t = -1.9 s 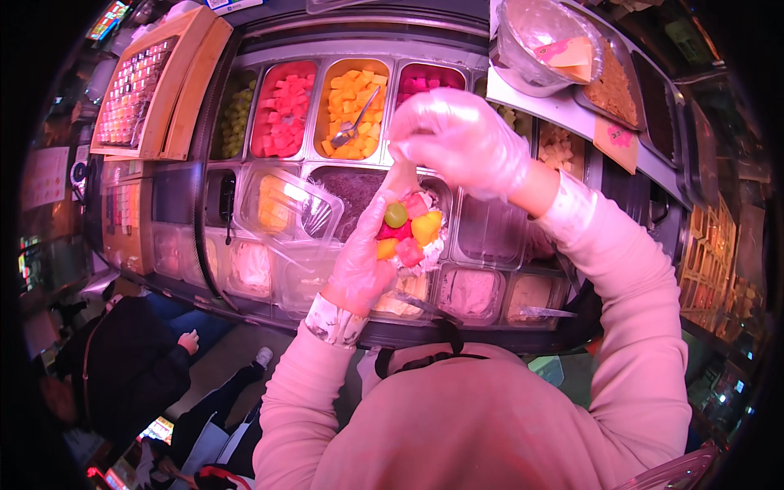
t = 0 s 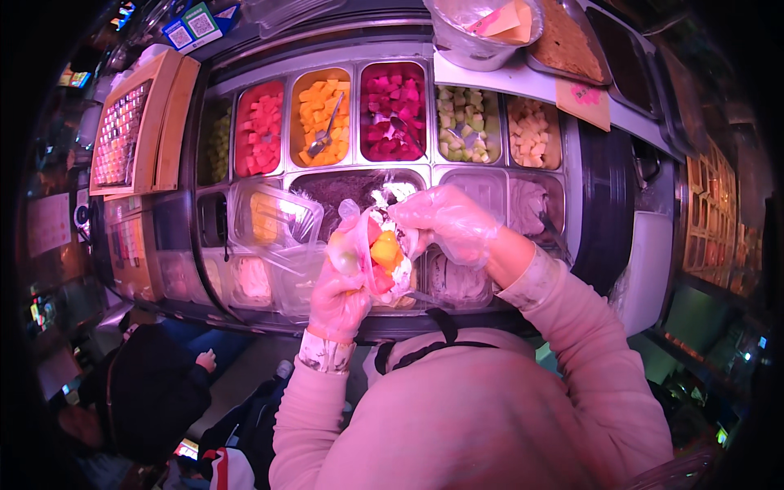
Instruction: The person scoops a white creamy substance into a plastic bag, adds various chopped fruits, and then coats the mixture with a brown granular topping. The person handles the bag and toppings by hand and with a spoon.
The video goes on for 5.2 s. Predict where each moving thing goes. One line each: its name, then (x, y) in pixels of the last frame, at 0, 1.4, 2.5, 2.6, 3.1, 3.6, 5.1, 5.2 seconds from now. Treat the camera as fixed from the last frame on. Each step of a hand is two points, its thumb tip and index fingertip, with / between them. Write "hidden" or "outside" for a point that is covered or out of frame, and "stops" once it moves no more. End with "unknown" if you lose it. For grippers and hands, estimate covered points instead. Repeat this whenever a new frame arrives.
fruit and cream filled mochi ball: (380, 254) (373, 229) (354, 254) (354, 257) (335, 245) (313, 249) (312, 298) (311, 297)
left hand: (360, 281)/(356, 217) (360, 249)/(354, 190) (326, 272)/(319, 220) (326, 273)/(315, 220) (321, 267)/(313, 225) (293, 270)/(280, 226) (312, 321)/(295, 256) (309, 321)/(294, 255)
right hand: (395, 214)/(400, 230) (404, 151)/(403, 155) (406, 286)/(403, 250) (407, 254)/(390, 248) (370, 253)/(374, 251) (382, 258)/(389, 247) (360, 280)/(355, 229) (357, 278)/(347, 230)

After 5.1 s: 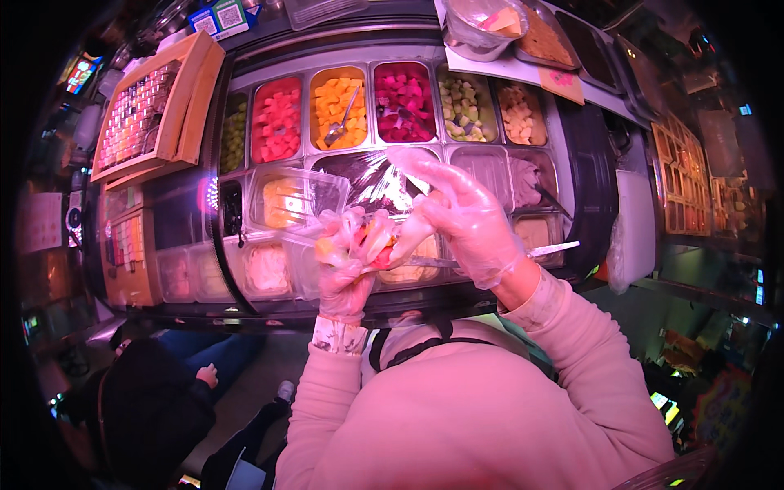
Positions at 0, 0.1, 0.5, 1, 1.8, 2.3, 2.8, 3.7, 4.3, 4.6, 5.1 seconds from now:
fruit and cream filled mochi ball: (364, 241) (362, 241) (350, 235) (345, 228) (368, 238) (388, 251) (393, 227) (425, 183) (436, 199) (436, 194) (447, 156)
left hand: (359, 272)/(336, 213) (357, 271)/(335, 212) (342, 270)/(317, 211) (342, 259)/(314, 209) (368, 255)/(349, 193) (383, 264)/(379, 220) (431, 218)/(426, 216) (371, 207)/(394, 154) (447, 225)/(404, 173) (435, 216)/(400, 171) (445, 172)/(407, 138)
right hand: (422, 204)/(410, 166) (418, 203)/(403, 167) (415, 179)/(401, 146) (413, 183)/(396, 154) (352, 191)/(336, 186) (348, 229)/(341, 222) (413, 161)/(375, 158) (448, 160)/(431, 136) (450, 183)/(443, 180) (471, 158)/(466, 155) (479, 123)/(473, 110)

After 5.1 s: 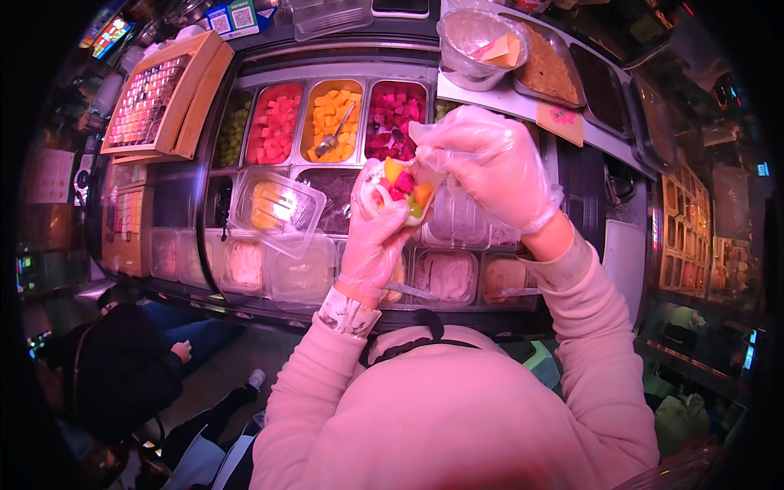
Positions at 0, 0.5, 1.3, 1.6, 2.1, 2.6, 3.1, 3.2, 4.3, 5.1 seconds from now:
fruit and cream filled mochi ball: (402, 191) (407, 186) (432, 281) (439, 280) (442, 276) (413, 261) (439, 274) (441, 285) (444, 283) (464, 261)
left hand: (402, 206)/(377, 165) (339, 217)/(411, 169) (405, 247)/(434, 235) (412, 249)/(440, 244) (393, 237)/(442, 231) (358, 241)/(405, 218) (380, 239)/(435, 240) (377, 247)/(446, 241) (394, 280)/(429, 243) (426, 210)/(465, 202)
right hand: (428, 163)/(425, 149) (398, 300)/(390, 267) (417, 257)/(411, 243) (423, 240)/(421, 237) (456, 237)/(441, 243) (474, 250)/(462, 234) (451, 295)/(440, 282) (465, 286)/(451, 269) (487, 311)/(471, 288) (454, 302)/(488, 216)

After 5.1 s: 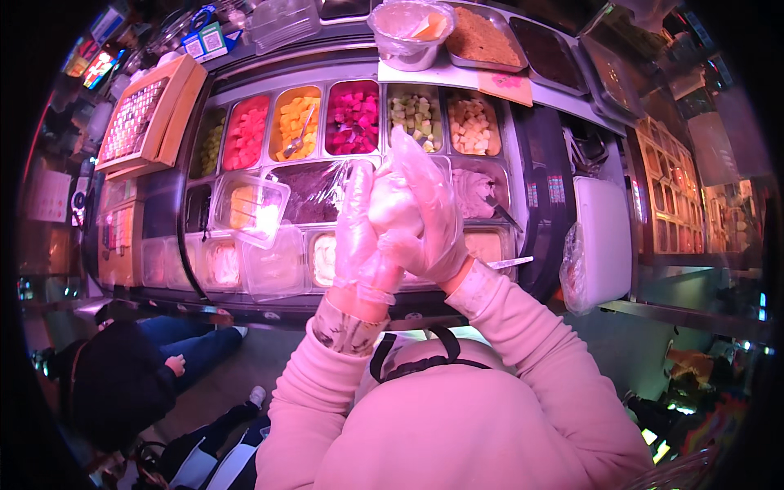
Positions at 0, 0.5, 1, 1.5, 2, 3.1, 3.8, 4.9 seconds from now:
fruit and cream filled mochi ball: (394, 206) (480, 138) (513, 127) (538, 120) (517, 33) (466, 33) (460, 28) (459, 45)
left hand: (356, 166)/(396, 156) (388, 141)/(414, 128) (532, 189)/(532, 144) (548, 104)/(525, 56) (491, 46)/(470, 27) (451, 70)/(441, 62) (444, 58)/(431, 48) (449, 28)/(449, 23)
right hand: (381, 240)/(402, 149) (509, 107)/(454, 104) (486, 177)/(478, 137) (553, 94)/(518, 85) (530, 15)/(511, 16) (478, 59)/(482, 68) (476, 28)/(470, 36) (463, 12)/(456, 19)

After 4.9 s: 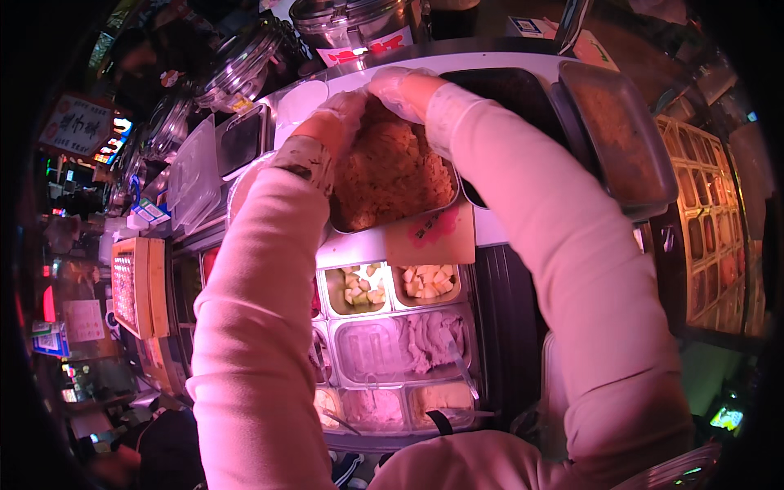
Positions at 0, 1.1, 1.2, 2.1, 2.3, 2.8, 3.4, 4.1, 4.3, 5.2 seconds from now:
fruit and cream filled mochi ball: (386, 137) (386, 145) (384, 145) (375, 144) (377, 150) (378, 136) (414, 105) (273, 157) (264, 150) (304, 185)
clear plastic bag: (245, 190) (245, 190) (245, 190) (245, 190) (245, 190) (245, 190) (245, 190) (245, 190) (245, 190) (274, 198)
brown paper pouch: (276, 217) (276, 217) (276, 217) (276, 217) (276, 217) (276, 217) (288, 206) (298, 198) (300, 197) (295, 181)
left hand: (366, 117)/(370, 102) (331, 110)/(354, 123) (334, 113)/(359, 127) (331, 122)/(353, 122) (338, 128)/(354, 130) (350, 119)/(366, 118) (349, 111)/(350, 100) (269, 206)/(267, 196) (286, 211)/(267, 175) (239, 193)/(243, 195)
right hand: (368, 92)/(371, 99) (390, 118)/(395, 125) (389, 116)/(394, 126) (392, 104)/(375, 110) (388, 107)/(381, 116) (380, 107)/(375, 110) (448, 79)/(409, 67) (288, 107)/(250, 127) (269, 100)/(246, 122) (292, 149)/(306, 126)

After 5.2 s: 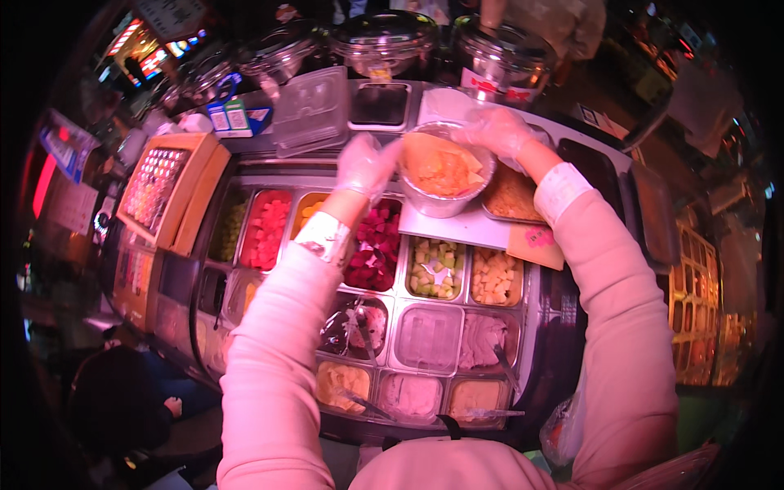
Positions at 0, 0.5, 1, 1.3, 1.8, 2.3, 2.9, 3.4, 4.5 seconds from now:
fruit and cream filled mochi ball: (443, 169) (454, 166) (452, 140) (374, 260) (258, 468) hidden hidden hidden hidden
clear plastic bag: (446, 164) (451, 167) (462, 133) (312, 374) outside (162, 421) (128, 375) (126, 380) hidden
brown paper pouch: (436, 162) (451, 165) (464, 133) (379, 257) (260, 470) hidden hidden hidden hidden
left hand: (396, 142)/(385, 148) (418, 153)/(395, 158) (424, 91)/(419, 102) (353, 178)/(353, 172) (224, 465)/(206, 460) (145, 431)/(134, 418) (118, 383)/(116, 385) (124, 381)/(120, 376) (114, 236)/(115, 238)
right hand: (456, 135)/(465, 125) (476, 123)/(481, 123) (500, 34)/(490, 24) (364, 250)/(274, 154) (228, 458)/(221, 451) (141, 438)/(129, 431) (172, 395)/(157, 367) (330, 303)/(332, 305) (244, 278)/(258, 272)

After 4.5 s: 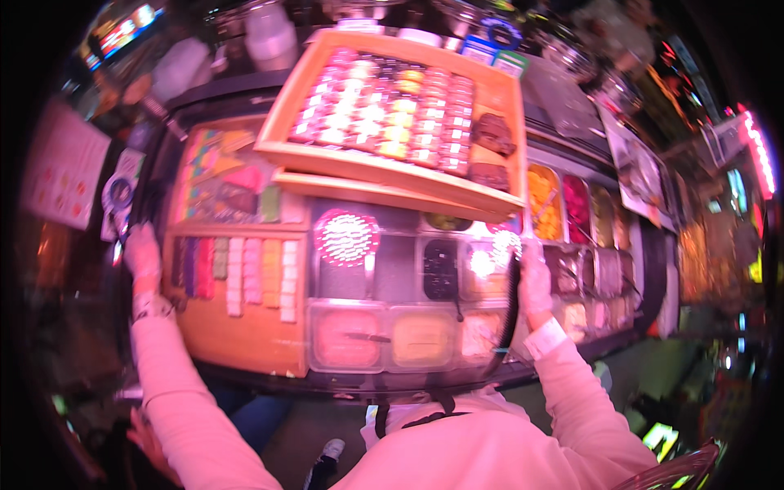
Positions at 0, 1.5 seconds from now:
sliding glass freezer lid: (349, 282) (400, 284)
left hand: (133, 238)/(134, 242) (268, 96)/(301, 104)
right hand: (521, 250)/(516, 243) (529, 118)/(490, 117)

